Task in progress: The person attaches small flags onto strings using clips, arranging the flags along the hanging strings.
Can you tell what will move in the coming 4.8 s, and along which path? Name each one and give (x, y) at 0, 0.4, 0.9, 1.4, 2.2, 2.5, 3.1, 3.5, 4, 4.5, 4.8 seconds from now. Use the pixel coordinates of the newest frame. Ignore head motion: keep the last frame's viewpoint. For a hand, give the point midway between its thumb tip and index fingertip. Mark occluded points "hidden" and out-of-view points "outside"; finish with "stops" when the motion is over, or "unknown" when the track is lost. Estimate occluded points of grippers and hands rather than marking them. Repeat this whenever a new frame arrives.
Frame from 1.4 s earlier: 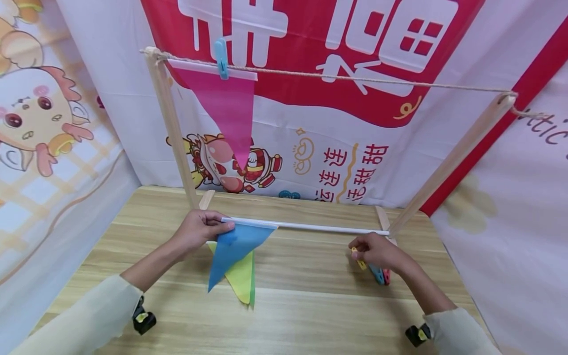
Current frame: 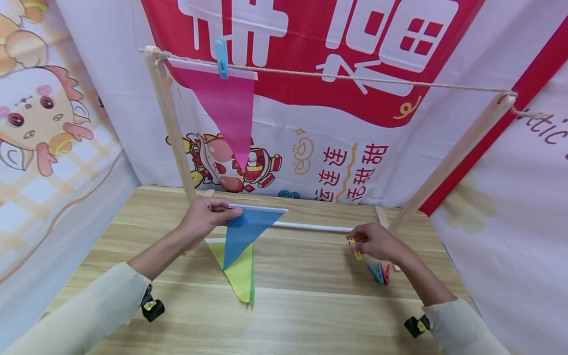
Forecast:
blue triangular flag: (248, 226) (249, 222) (252, 212) (256, 206) (262, 192) (266, 187) (269, 176) (271, 164) (277, 157) (281, 150) (282, 144)
yellow clothespin: (355, 248) (355, 246) (355, 241) (353, 239) (354, 233) (354, 231) (353, 224) (352, 219) (349, 208) (348, 200) (347, 195)
left hand: (237, 209) (238, 205) (238, 197) (241, 191) (248, 176) (250, 171) (251, 158) (252, 144) (257, 137) (261, 129) (263, 125)
right hand: (343, 243) (343, 240) (341, 237) (341, 234) (339, 228) (341, 225) (339, 218) (338, 214) (336, 205) (333, 197) (332, 191)

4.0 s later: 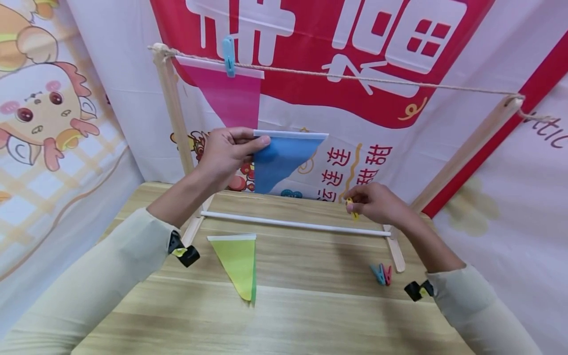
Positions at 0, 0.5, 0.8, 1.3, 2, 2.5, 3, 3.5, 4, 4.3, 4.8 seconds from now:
blue triangular flag: (281, 156) (286, 149) (287, 143) (285, 134) (283, 123) (290, 115) (293, 110) (293, 107) (292, 106) (295, 106) (296, 103)
yellow clothespin: (352, 208) (351, 200) (351, 195) (349, 182) (349, 164) (345, 155) (343, 149) (337, 140) (330, 104) (326, 78) (315, 50)
left hand: (262, 136) (267, 128) (269, 124) (265, 112) (265, 100) (269, 91) (271, 85) (269, 81) (271, 79) stops
right hand: (339, 205) (337, 197) (336, 191) (336, 178) (335, 160) (331, 149) (330, 144) (322, 135) (318, 94) (317, 64) (311, 27)

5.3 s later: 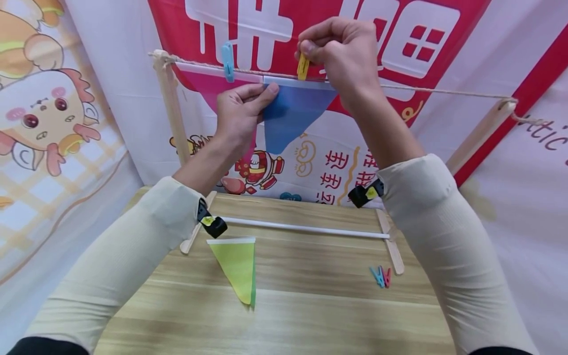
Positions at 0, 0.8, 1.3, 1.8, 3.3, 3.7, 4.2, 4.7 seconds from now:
yellow clothespin: (304, 63) (300, 74) stops
left hand: (271, 84) (273, 82) (271, 83) (271, 86) (250, 92) (251, 97) (255, 103) (256, 115)
right hand: (299, 35) (293, 48) (291, 54) (292, 57) (313, 63) (314, 87) (314, 105) (320, 119)

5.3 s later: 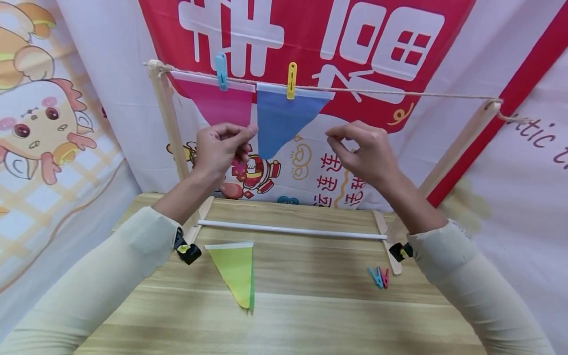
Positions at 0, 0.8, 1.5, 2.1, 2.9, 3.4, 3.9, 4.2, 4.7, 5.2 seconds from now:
left hand: (250, 128) (250, 138) (251, 146) (253, 156) (250, 167) (249, 171) (248, 176) (246, 179) (244, 184) (240, 189)
right hand: (321, 138) (331, 152) (334, 164) (336, 174) (338, 184) (340, 191) (343, 196) (343, 200) (346, 208) (352, 217)

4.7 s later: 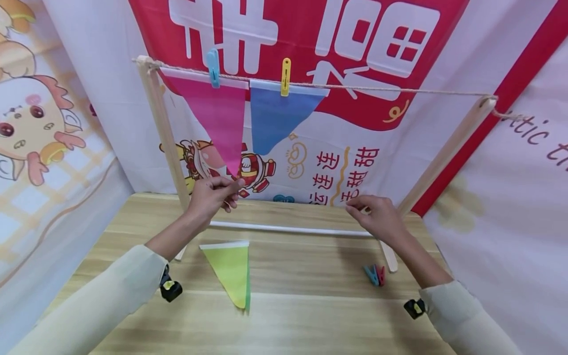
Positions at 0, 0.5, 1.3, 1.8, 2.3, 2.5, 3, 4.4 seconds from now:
light blue clothespin: (371, 275) (371, 275) (371, 275) (371, 275) (371, 275) (371, 275) (371, 275) (360, 264)
left hand: (238, 184) (234, 188) (232, 204) (232, 212) (231, 221) (232, 225) (226, 235) (217, 243)
right hand: (342, 206) (348, 216) (348, 234) (350, 248) (354, 259) (356, 262) (356, 267) (348, 256)

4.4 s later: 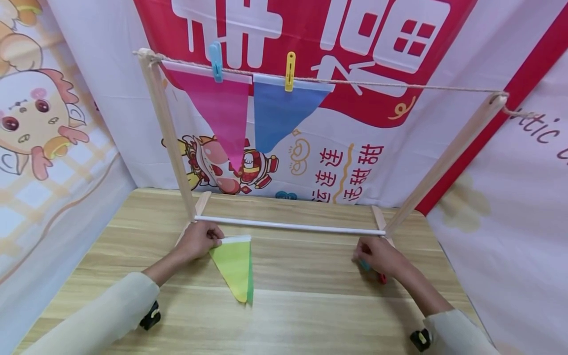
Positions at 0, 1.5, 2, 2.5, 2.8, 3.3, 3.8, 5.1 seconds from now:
yellow triangular flag: (233, 262) (240, 263) (250, 258) (254, 258) (254, 256) (262, 254) (277, 230) (303, 211)
light blue clothespin: (363, 263) (352, 254) (352, 253) (350, 252) (350, 251) (348, 249) (348, 237) (351, 205)
green triangular flag: (250, 286) (250, 286) (230, 267) (233, 264) (234, 262) (240, 259) stops
left hand: (219, 240) (232, 233) (234, 233) (234, 235) (233, 234) (237, 225) (247, 208) (272, 186)
right hand: (351, 254) (342, 244) (340, 242) (339, 241) (339, 241) (337, 239) (338, 229) (341, 198)

